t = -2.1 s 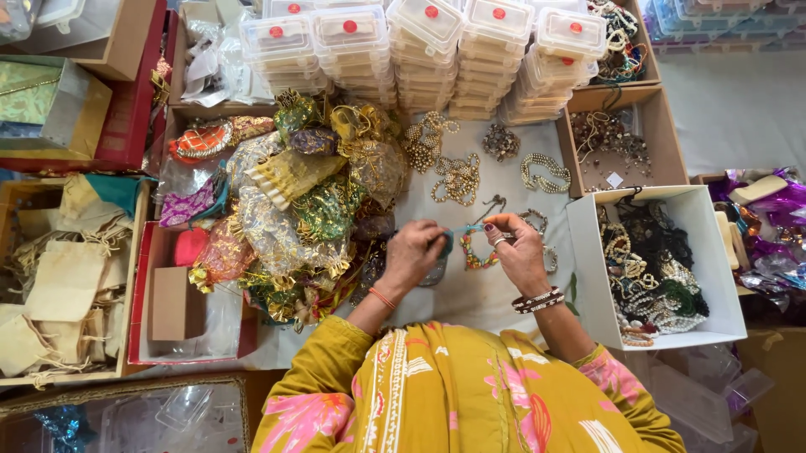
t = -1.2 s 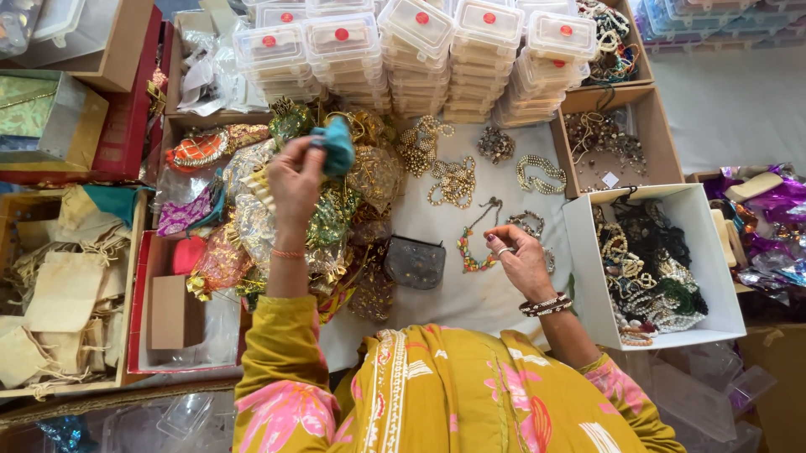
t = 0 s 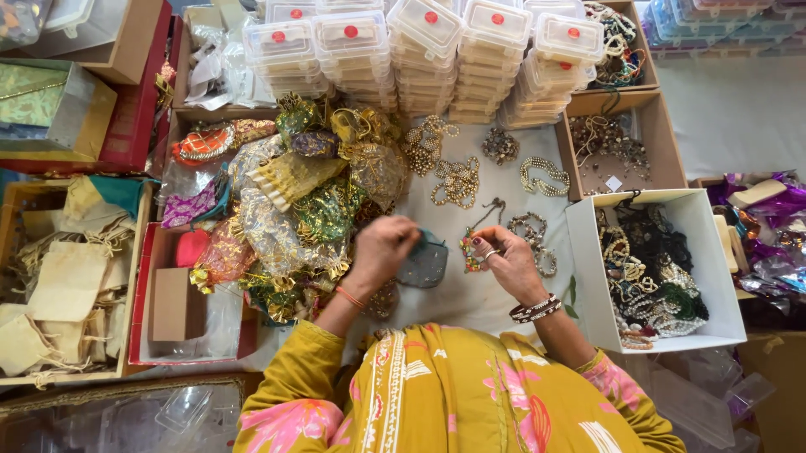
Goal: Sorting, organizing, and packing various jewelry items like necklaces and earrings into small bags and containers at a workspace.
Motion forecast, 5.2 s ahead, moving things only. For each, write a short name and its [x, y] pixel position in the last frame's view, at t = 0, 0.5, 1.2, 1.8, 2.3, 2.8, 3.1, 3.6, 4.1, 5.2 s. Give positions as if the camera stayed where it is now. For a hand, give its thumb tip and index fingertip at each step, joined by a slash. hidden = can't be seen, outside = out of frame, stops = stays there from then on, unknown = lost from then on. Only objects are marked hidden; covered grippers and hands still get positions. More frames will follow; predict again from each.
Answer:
teal drawstring pouch: [419, 245] [318, 138] [324, 143] [314, 142] stops
teal drawstring pouch: [218, 205] [218, 205] [218, 205] [218, 205] [218, 205] [208, 194] [194, 185] [437, 231] [460, 241] [449, 262]
left hand: [415, 231]/[414, 229] [292, 124]/[288, 122] [325, 153]/[310, 131] [184, 190]/[182, 179] [216, 204]/[198, 200] [217, 214]/[216, 204] [204, 196]/[195, 189] [433, 234]/[434, 226] [441, 249]/[440, 237] [434, 258]/[443, 249]
right hand: [476, 243]/[473, 242] [489, 243]/[486, 244] [532, 244]/[534, 242] [495, 268]/[499, 265] [494, 267]/[498, 265] [495, 268]/[498, 264] [495, 268]/[499, 264] [450, 257]/[452, 246] [478, 253]/[477, 253] [520, 251]/[532, 222]

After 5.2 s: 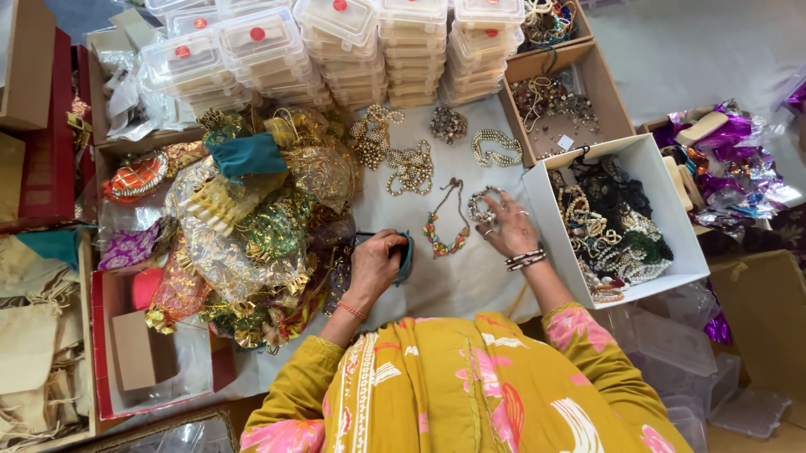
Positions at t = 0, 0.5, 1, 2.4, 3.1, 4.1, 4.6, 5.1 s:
cream necklace with orange beads: hidden hidden [590, 213] [708, 223] [563, 183] stops
cream bead necklace: hidden hidden hidden [666, 256] [632, 250] [649, 196] [631, 233] [476, 271]
left hand: [396, 251]/[403, 240] [380, 250]/[384, 232] [385, 248]/[386, 230] [393, 245]/[395, 228] [392, 249]/[393, 233] [391, 251]/[392, 236] stops
right hand: [483, 227]/[489, 197] [492, 224]/[493, 210] [595, 205]/[597, 201] outside [611, 223]/[608, 219] [723, 182]/[715, 186] [781, 255]/[766, 247] [492, 260]/[491, 255]

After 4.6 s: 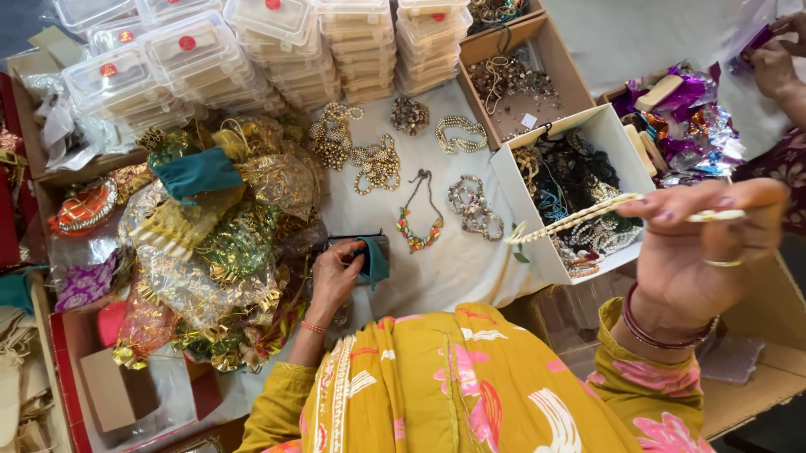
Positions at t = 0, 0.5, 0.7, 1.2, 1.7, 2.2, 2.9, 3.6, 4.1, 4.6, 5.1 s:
teal drawstring pouch: [374, 259] [375, 259] [375, 258] [377, 256] [383, 250] [380, 253] [378, 250] [387, 245] [388, 245] [378, 238] [386, 249]
cream bead necklace: [582, 215] [448, 265] [446, 265] [442, 273] [417, 240] [391, 252] [394, 253] [393, 245] hidden hidden hidden
left hand: [361, 257]/[361, 243] [364, 257]/[365, 244] [364, 256]/[365, 243] [368, 254]/[369, 241] [381, 254]/[382, 235] [382, 258]/[385, 239] [386, 256]/[386, 234] [383, 255]/[383, 233] [386, 257]/[389, 237] [372, 247]/[369, 224] [394, 266]/[386, 226]
right hand: [724, 222]/[711, 214] [463, 252]/[462, 247] [451, 259]/[452, 245] [448, 287]/[439, 271] [428, 245]/[425, 238] [400, 258]/[387, 242] [398, 252]/[396, 243] [396, 255]/[402, 236] [396, 249]/[397, 243] [392, 258]/[398, 247] [397, 257]/[395, 249]

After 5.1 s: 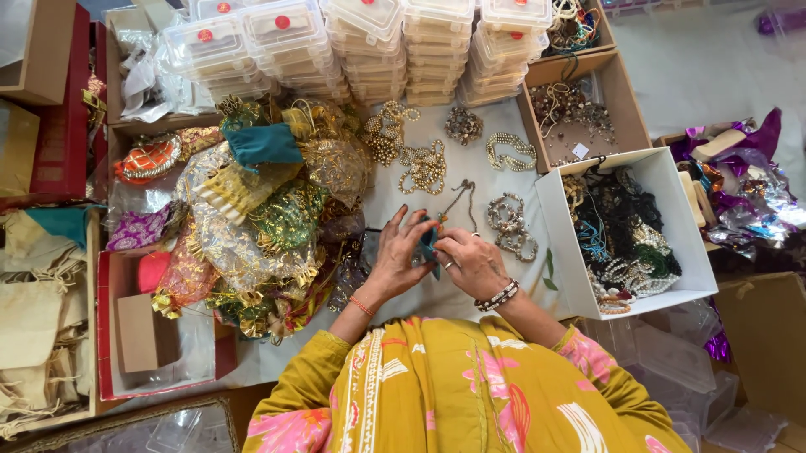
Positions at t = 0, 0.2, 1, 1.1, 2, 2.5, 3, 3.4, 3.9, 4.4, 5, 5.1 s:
teal drawstring pouch: [428, 244] [426, 252] [436, 242] [438, 244] [433, 240] [431, 233] [426, 226] [431, 247] [400, 232] [369, 226] [374, 221] [376, 221]
left hand: [432, 263]/[432, 223] [438, 266]/[436, 237] [419, 250]/[421, 234] [419, 252]/[424, 235] [417, 249]/[415, 238] [403, 237]/[406, 231] [377, 226]/[379, 221] [404, 247]/[405, 233] [394, 237]/[387, 226] [359, 231]/[352, 213] [372, 231]/[370, 219] [374, 230]/[371, 218]
right hand: [439, 254]/[438, 246] [443, 255]/[444, 249] [464, 234]/[459, 236] [461, 236]/[456, 237] [462, 238]/[457, 239] [462, 238]/[457, 238] [492, 222]/[488, 224] [455, 244]/[454, 242] [448, 246]/[444, 238] [467, 246]/[464, 242] [629, 227]/[631, 227] [627, 241]/[630, 239]

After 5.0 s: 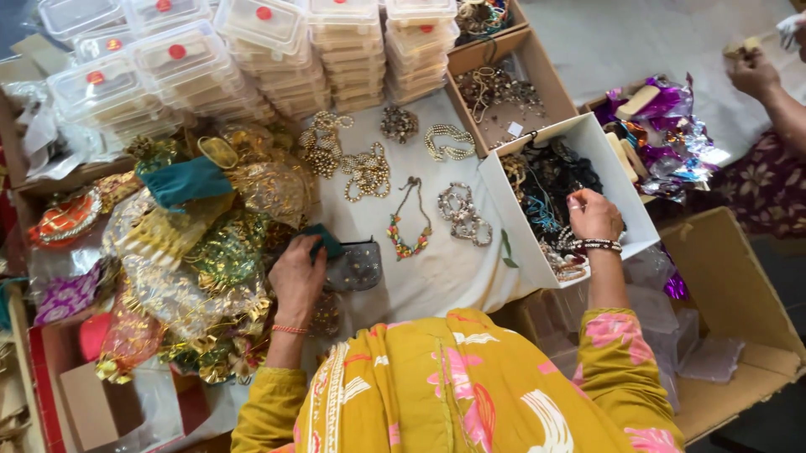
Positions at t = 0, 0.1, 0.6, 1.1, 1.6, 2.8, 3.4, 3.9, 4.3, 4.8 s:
blue beaded cord necklace: [544, 215] [544, 215] [540, 211] [555, 205] [556, 208] [579, 189] [581, 200] [402, 242] [391, 246] [381, 251]
left hand: [322, 249]/[318, 238] [324, 249]/[319, 237] [335, 254]/[330, 241] [331, 257]/[324, 244] [334, 259]/[328, 246] [338, 263]/[332, 249] [350, 261]/[345, 246] [357, 225]/[396, 221] [350, 230]/[387, 225] [355, 234]/[390, 228]
right hand: [570, 199]/[572, 198] [572, 212]/[574, 209] [541, 215]/[554, 212] [585, 186]/[584, 189] [590, 193]/[594, 191] [656, 145]/[659, 143] [663, 131]/[659, 133] [494, 184]/[489, 185] [459, 196]/[454, 195] [410, 218]/[402, 216]

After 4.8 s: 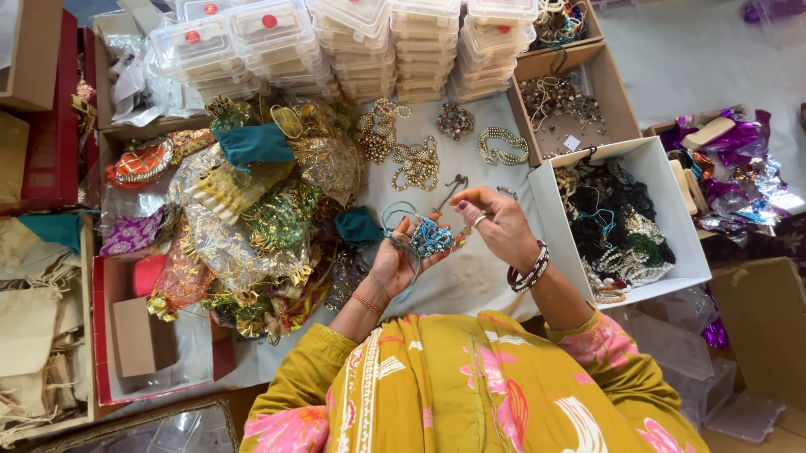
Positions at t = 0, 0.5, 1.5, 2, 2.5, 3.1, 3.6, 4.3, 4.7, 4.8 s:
blue beaded cord necklace: [427, 237] [426, 238] [422, 246] [436, 240] [456, 239] [476, 242] [486, 259] [459, 255] [446, 258] [442, 266]
left hand: [403, 216]/[437, 216] [406, 221]/[436, 214] [411, 234]/[432, 226] [427, 252]/[427, 226] [401, 251]/[411, 234] [477, 255]/[471, 254] [475, 264]/[468, 265] [421, 268]/[424, 262] [405, 267]/[407, 260] [409, 271]/[411, 266]
right hand: [463, 208]/[454, 204] [452, 237]/[451, 226] [454, 234]/[452, 232] [471, 227]/[471, 218] [472, 230]/[469, 221] [494, 229]/[489, 223] [493, 248]/[491, 252] [501, 236]/[491, 239] [487, 250]/[478, 246] [477, 260]/[470, 257]

